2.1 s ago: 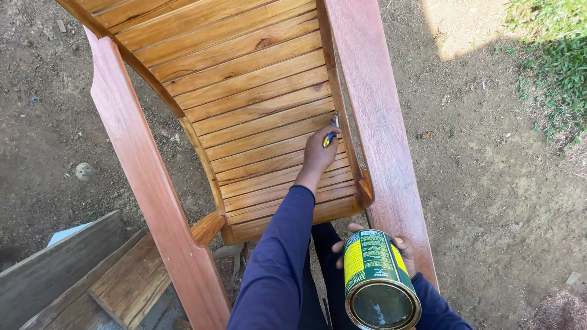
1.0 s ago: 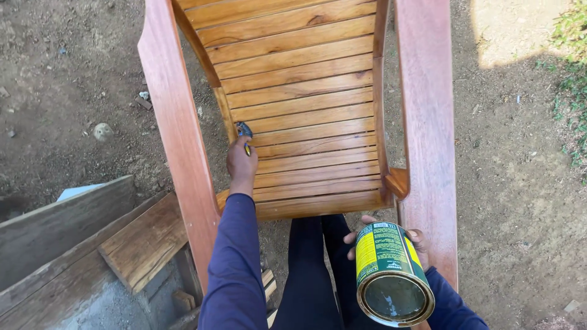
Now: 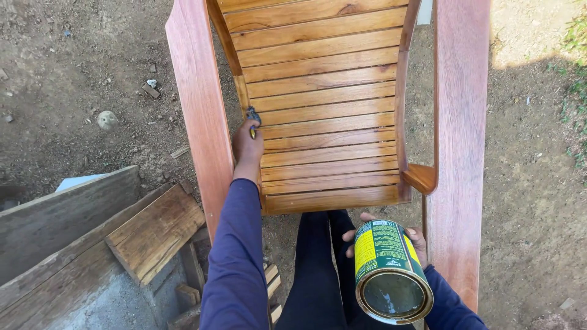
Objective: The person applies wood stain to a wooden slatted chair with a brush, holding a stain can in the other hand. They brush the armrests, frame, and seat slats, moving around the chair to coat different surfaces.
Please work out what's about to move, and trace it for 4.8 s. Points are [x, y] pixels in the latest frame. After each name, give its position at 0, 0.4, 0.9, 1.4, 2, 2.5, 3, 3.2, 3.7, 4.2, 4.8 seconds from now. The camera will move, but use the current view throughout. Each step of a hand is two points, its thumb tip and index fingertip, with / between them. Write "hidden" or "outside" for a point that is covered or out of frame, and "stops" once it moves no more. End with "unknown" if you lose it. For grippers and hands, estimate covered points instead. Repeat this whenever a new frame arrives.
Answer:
blue and yellow paintbrush: [254, 121] [271, 110] [287, 106] [262, 105] [383, 90] [392, 86] [371, 86] [376, 92] [361, 96] [273, 109] [259, 88]
green and yellow stain can: [390, 271] [389, 270] [391, 264] [399, 264] [432, 263] [441, 265] [428, 262] [418, 260] [410, 260] [398, 258] [394, 254]
left hand: [258, 130]/[258, 124] [282, 124]/[280, 115] [289, 120]/[290, 110] [273, 118]/[273, 109] [386, 106]/[389, 97] [396, 97]/[401, 87] [372, 100]/[377, 90] [375, 105]/[379, 95] [360, 112]/[364, 101] [278, 125]/[278, 113] [268, 98]/[269, 86]
right hand: [410, 228]/[359, 215] [411, 228]/[358, 214] [414, 222]/[362, 208] [421, 222]/[368, 208] [460, 227]/[403, 207] [472, 230]/[416, 208] [458, 225]/[401, 205] [446, 223]/[391, 204] [436, 221]/[382, 204] [421, 215]/[368, 202] [414, 210]/[362, 200]

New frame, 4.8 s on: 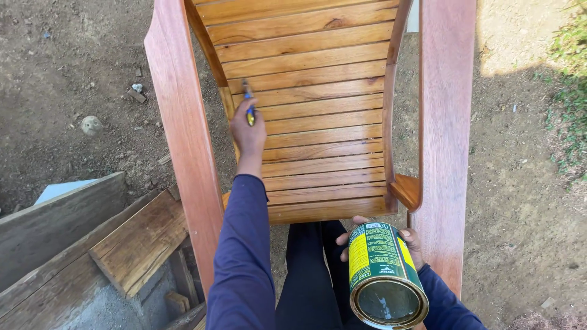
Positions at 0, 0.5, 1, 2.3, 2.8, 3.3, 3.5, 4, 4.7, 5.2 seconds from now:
blue and yellow paintbrush: [249, 100] [271, 97] [240, 103] [334, 81] [370, 76] [372, 75] [374, 81] [332, 88] [345, 92] [319, 99]
green and yellow stain can: [384, 274] [381, 270] [377, 269] [385, 243] [408, 257] [373, 262] [378, 265] [390, 264] [407, 267] [416, 268]
left hand: [258, 109]/[258, 98] [278, 108]/[279, 97] [247, 116]/[246, 103] [341, 100]/[344, 92] [374, 91]/[377, 83] [374, 87]/[377, 80] [380, 93]/[382, 86] [333, 102]/[335, 93] [347, 106]/[349, 98] [330, 115]/[332, 106]
right hand: [404, 230]/[352, 217] [402, 226]/[352, 213] [397, 225]/[347, 214] [413, 222]/[360, 205] [438, 237]/[382, 214] [394, 273]/[370, 265] [402, 246]/[382, 245] [415, 236]/[374, 225] [431, 234]/[375, 219] [442, 236]/[384, 219]

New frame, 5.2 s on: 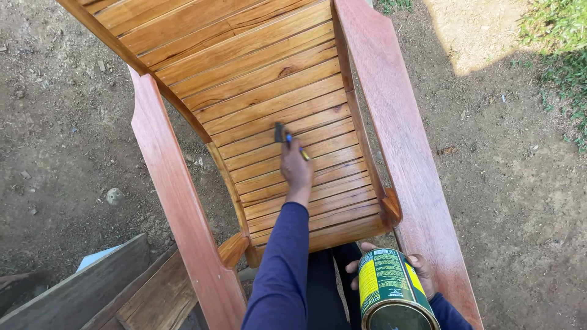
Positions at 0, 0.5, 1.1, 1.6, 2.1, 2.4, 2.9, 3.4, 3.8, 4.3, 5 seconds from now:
blue and yellow paintbrush: [288, 138] [335, 121] [332, 132] [264, 153] [279, 162] [335, 145] [301, 153] [338, 141] [336, 150] [309, 163] [281, 177]
green and yellow stain can: [393, 292] [402, 293] [379, 299] [362, 296] [346, 305] [372, 310] [390, 310] [402, 312] [391, 311] [391, 313] [392, 328]
left hand: [302, 150]/[300, 143] [340, 130]/[340, 125] [343, 148]/[341, 138] [270, 164]/[269, 158] [295, 175]/[291, 168] [340, 158]/[339, 151] [316, 165]/[313, 158] [345, 150]/[345, 144] [340, 158]/[340, 153] [324, 173]/[322, 167] [284, 180]/[283, 178]
right hand: [410, 255]/[357, 245] [420, 256]/[369, 243] [397, 261]/[348, 249] [376, 254]/[330, 245] [359, 264]/[315, 259] [388, 271]/[341, 259] [408, 273]/[356, 261] [421, 274]/[369, 260] [413, 272]/[359, 258] [411, 273]/[359, 257] [415, 287]/[361, 265]

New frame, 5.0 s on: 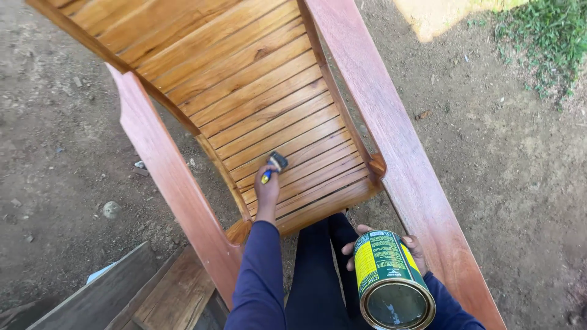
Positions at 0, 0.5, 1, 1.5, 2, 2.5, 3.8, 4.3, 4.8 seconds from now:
blue and yellow paintbrush: [272, 168] [271, 219] [269, 309] outside outside outside outside outside outside
green and yellow stain can: [390, 280] outside outside outside outside outside outside outside outside
left hand: [275, 171]/[274, 168] [277, 221]/[274, 217] [275, 308]/[272, 298] outside outside outside outside outside outside
right hand: [405, 237]/[355, 229] [409, 283]/[350, 267] outside outside outside outside outside outside outside

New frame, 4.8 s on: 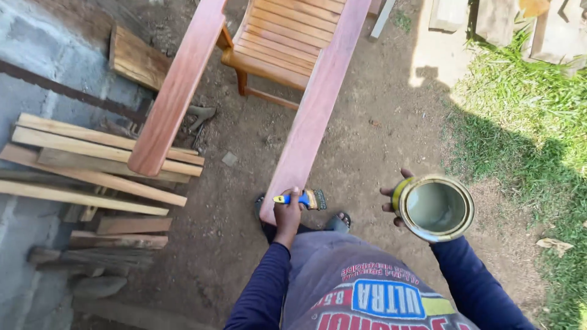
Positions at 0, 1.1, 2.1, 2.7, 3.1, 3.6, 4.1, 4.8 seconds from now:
blue and yellow paintbrush: [302, 199] [342, 73] [305, 109] [353, 12] outside outside outside outside
green and yellow stain can: [433, 208] [484, 96] outside outside outside outside outside outside
left hand: [295, 190]/[300, 195] [351, 68]/[346, 70] [311, 101]/[301, 105] [356, 9]/[350, 12] outside outside outside outside
right hand: [436, 181]/[401, 172] [494, 71]/[460, 59] outside outside outside outside outside outside

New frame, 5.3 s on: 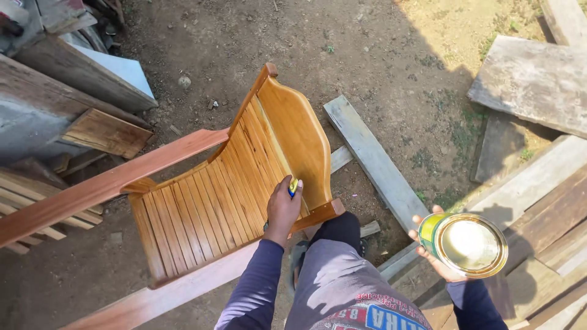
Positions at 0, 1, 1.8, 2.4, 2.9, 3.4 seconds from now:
blue and yellow paintbrush: [291, 191] [338, 155] [335, 97] [265, 58] [235, 68] [278, 26]
green and yellow stain can: [463, 244] [491, 57] outside outside outside outside
left hand: [300, 183]/[289, 176] [343, 142]/[331, 149] [336, 86]/[337, 103] [268, 46]/[270, 65] [228, 48]/[227, 64] [257, 15]/[263, 26]
right hand: [471, 225]/[437, 209] [482, 42]/[449, 48] outside outside outside outside

